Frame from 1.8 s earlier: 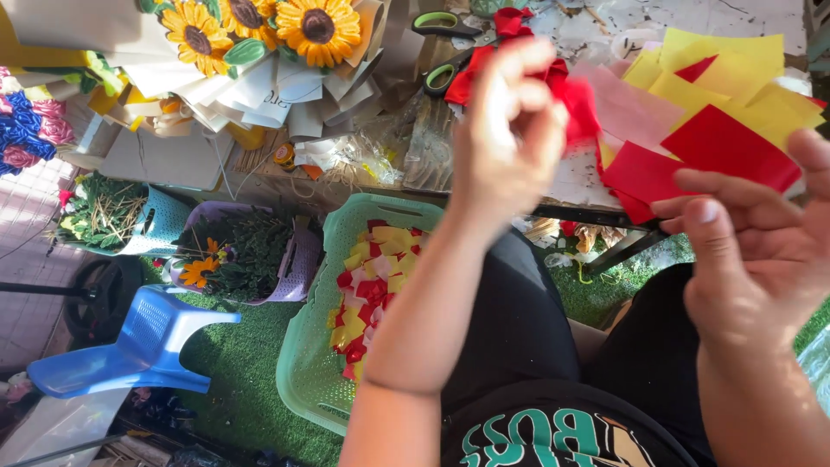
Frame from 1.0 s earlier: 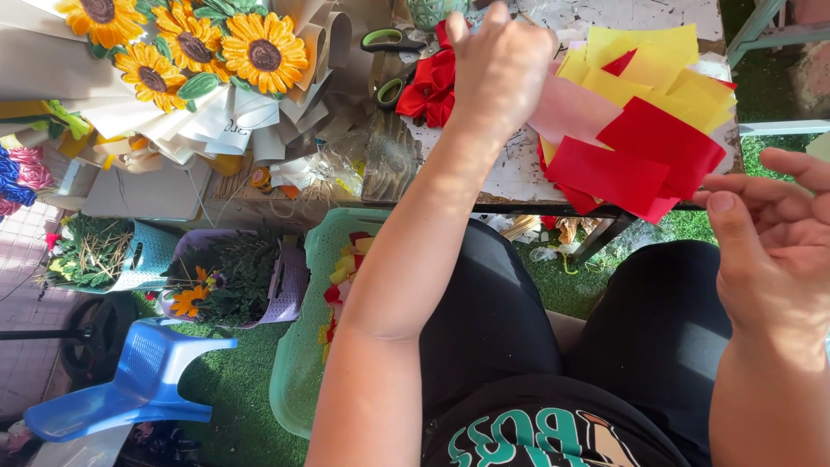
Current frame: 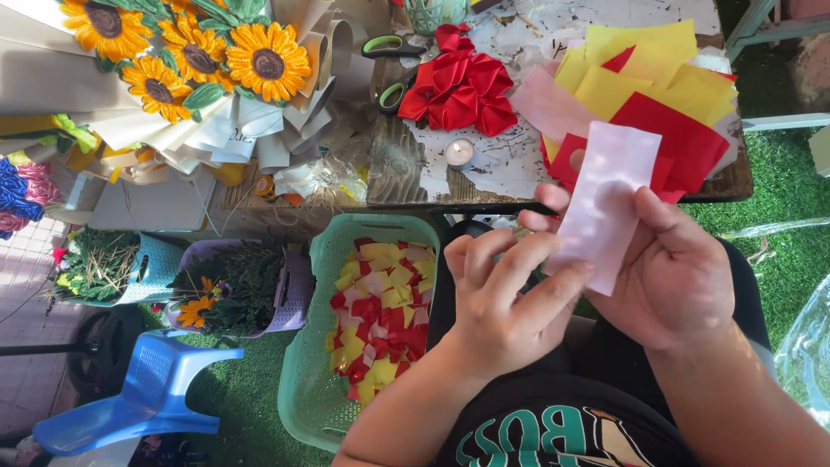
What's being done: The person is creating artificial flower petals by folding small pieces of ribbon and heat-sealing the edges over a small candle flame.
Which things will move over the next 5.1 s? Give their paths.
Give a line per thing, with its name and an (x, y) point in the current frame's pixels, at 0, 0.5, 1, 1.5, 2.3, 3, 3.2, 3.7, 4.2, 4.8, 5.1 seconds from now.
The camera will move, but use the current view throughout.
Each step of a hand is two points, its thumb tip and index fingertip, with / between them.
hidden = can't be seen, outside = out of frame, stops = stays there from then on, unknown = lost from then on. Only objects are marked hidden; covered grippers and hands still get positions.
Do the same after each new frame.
pink ribbon piece: (606, 205) (606, 229) (583, 207) (563, 222) (520, 220) (475, 116) (467, 114) (465, 111) (468, 117) (456, 122) (458, 125)
left hand: (565, 266)/(585, 273) (558, 243)/(549, 239) (549, 269)/(554, 266) (526, 262)/(518, 263) (506, 268)/(502, 265) (407, 183)/(397, 163) (417, 187)/(407, 168) (420, 191)/(409, 171) stops
right hand: (641, 191)/(576, 173) (560, 242)/(547, 241) (560, 254)/(540, 239) (546, 276)/(536, 233) (522, 279)/(562, 161) (470, 157)/(522, 90) (461, 147)/(510, 89) (459, 151)/(505, 92) (474, 158)/(506, 94) (454, 163)/(486, 96) (455, 165)/(479, 99)

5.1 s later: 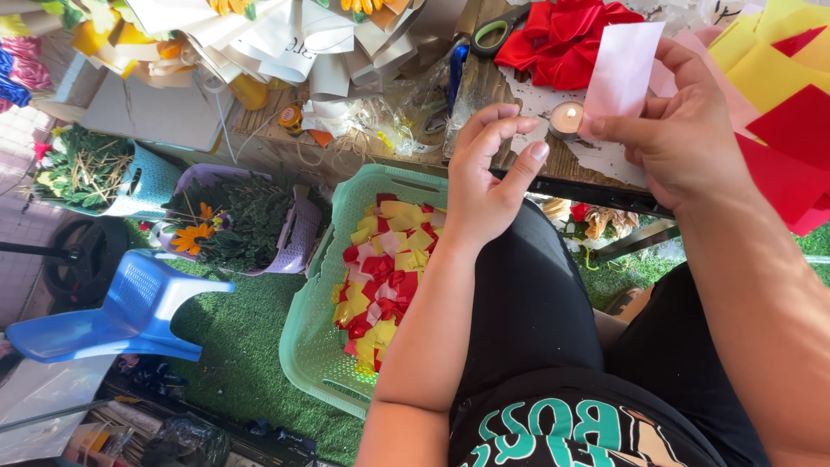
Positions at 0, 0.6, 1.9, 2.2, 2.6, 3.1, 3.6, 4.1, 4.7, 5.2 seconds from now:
pink ribbon piece: (620, 74) (692, 179) (720, 313) (709, 311) (695, 309) (697, 311) (676, 300) (644, 252) (602, 138) (592, 132)
left hand: (541, 148)/(536, 126) (636, 196)/(629, 212) (705, 284)/(714, 251) (683, 275)/(701, 252) (669, 268)/(680, 254) (669, 276)/(683, 267) (652, 271)/(656, 248) (584, 193)/(580, 159) (519, 112)/(518, 91) (519, 116)/(520, 97)
right hand: (584, 126)/(633, 49) (656, 230)/(734, 64) (689, 280)/(691, 156) (678, 277)/(681, 156) (669, 276)/(667, 158) (680, 272)/(659, 169) (661, 274)/(647, 174) (640, 222)/(660, 124) (600, 107)/(649, 40) (586, 100)/(633, 37)

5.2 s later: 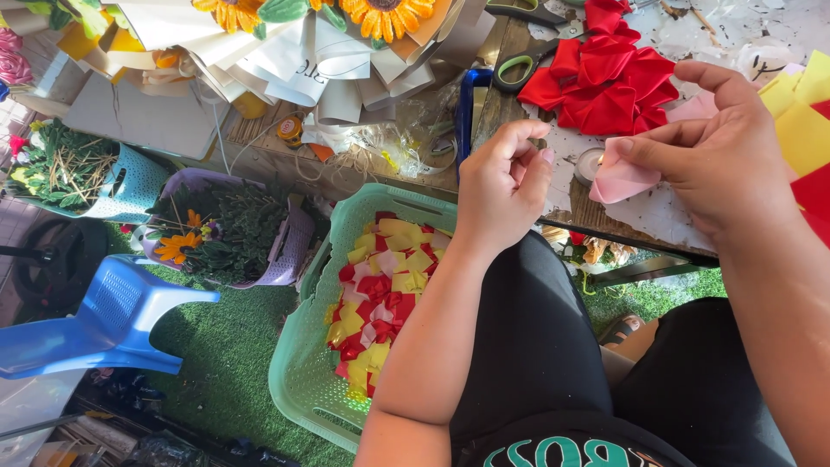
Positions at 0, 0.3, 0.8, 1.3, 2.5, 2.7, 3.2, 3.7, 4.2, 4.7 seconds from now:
pink ribbon piece: (622, 175) (628, 186) (633, 180) (692, 293) hidden hidden hidden (716, 57) stops
pink ribbon piece: (694, 109) (694, 109) (694, 109) (694, 109) (694, 109) (704, 150) outside (802, 227) (784, 217) (772, 257)
left hand: (546, 154)/(548, 134) (550, 153)/(552, 134) (552, 154)/(551, 136) (720, 279)/(694, 284) (754, 66)/outside (744, 140)/(759, 146) outside (773, 319)/outside (807, 334)/(779, 317) (768, 342)/(772, 323)
right hand: (620, 143)/(671, 80) (619, 158)/(666, 84) (637, 145)/(690, 81) (719, 277)/(828, 207) outside outside outside outside (787, 349)/(801, 280) (784, 326)/(785, 293)

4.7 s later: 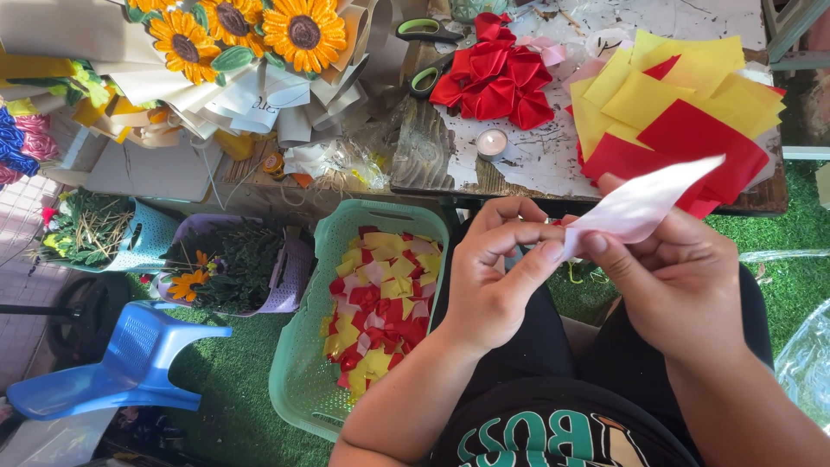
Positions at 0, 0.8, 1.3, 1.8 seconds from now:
pink ribbon piece: (638, 204) (601, 187) (570, 198) (576, 208)
left hand: (555, 246)/(564, 234) (560, 266)/(564, 257) (550, 265)/(517, 217) (542, 263)/(536, 225)
right hand: (591, 241)/(590, 216) (573, 253)/(575, 214) (556, 261)/(556, 187) (550, 286)/(564, 177)

